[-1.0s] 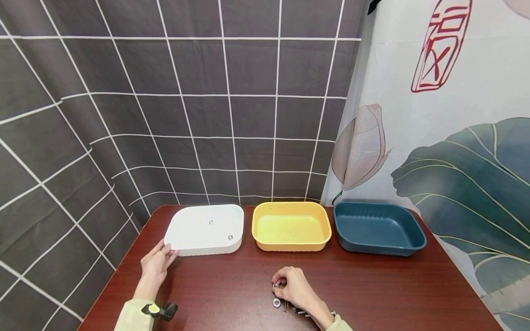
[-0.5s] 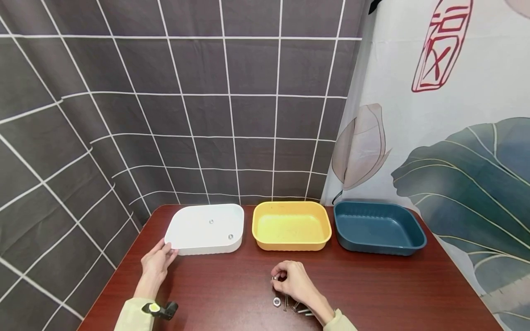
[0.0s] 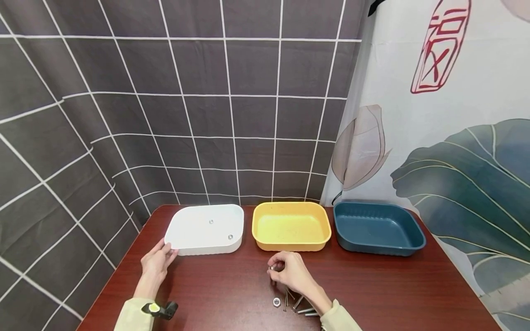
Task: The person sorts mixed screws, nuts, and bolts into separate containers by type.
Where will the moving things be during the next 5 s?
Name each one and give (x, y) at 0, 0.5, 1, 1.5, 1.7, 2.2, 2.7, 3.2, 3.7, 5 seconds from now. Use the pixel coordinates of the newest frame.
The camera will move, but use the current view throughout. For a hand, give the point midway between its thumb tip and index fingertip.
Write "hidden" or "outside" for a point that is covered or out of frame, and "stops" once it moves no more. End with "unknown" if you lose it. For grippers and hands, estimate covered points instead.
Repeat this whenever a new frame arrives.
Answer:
small silver hex nut: (271, 268) (264, 259) (258, 251) (252, 245) (249, 243) (242, 237) (237, 232) (233, 230) (231, 230) (197, 233)
right hand: (272, 271) (266, 262) (261, 253) (254, 248) (251, 246) (244, 240) (238, 234) (235, 232) (233, 231) (256, 230)

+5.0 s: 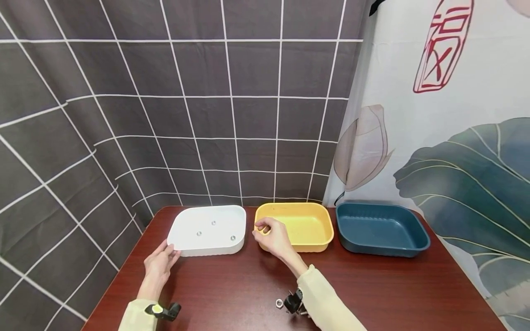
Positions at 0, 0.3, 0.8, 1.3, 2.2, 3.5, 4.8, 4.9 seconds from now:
right hand: (258, 231) (265, 238) (274, 256) (279, 266) (284, 280) (282, 300) (280, 307) (280, 307)

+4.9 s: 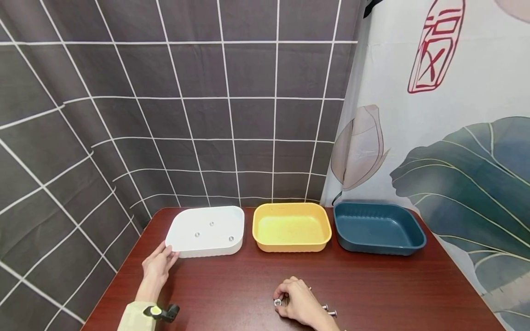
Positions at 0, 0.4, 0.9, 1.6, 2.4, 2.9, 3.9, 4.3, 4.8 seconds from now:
large silver hex nut: (277, 303) (277, 292) (267, 267) (248, 242) (234, 234) (229, 231) (228, 230) (229, 244) (229, 244)
right hand: (278, 307) (279, 297) (268, 272) (249, 246) (235, 236) (231, 233) (229, 230) (236, 229) (248, 232)

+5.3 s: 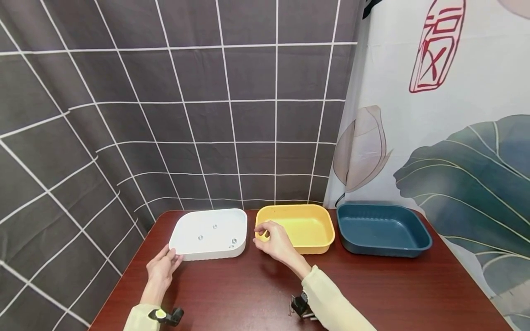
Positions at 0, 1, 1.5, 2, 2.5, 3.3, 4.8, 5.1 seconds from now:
left hand: (172, 249) (181, 253) (222, 255) (242, 258) (250, 254) (260, 243) stops
right hand: (259, 237) (279, 246) (298, 256) (314, 264) (318, 268) (317, 277) (308, 291) (303, 296)

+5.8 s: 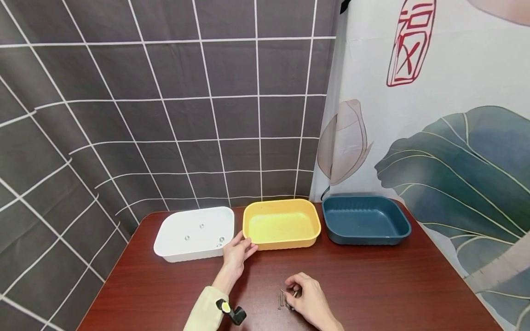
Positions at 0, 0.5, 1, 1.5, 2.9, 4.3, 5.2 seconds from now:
small thin screw: (284, 293) (285, 292) (285, 292) (284, 288) (289, 230) (277, 239) (277, 239)
right hand: (289, 293) (287, 296) (289, 298) (290, 293) (295, 233) (292, 225) (290, 256)

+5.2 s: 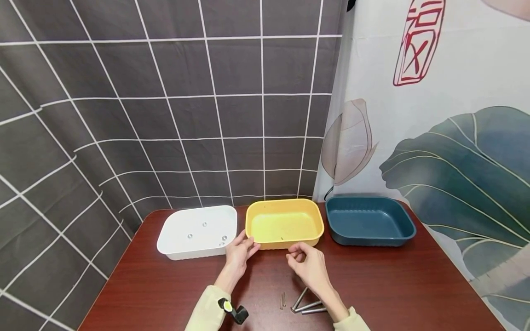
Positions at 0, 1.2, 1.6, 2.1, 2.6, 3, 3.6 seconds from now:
right hand: (293, 257) (288, 289) (285, 294) (285, 298) (284, 300) (285, 301) (289, 298)

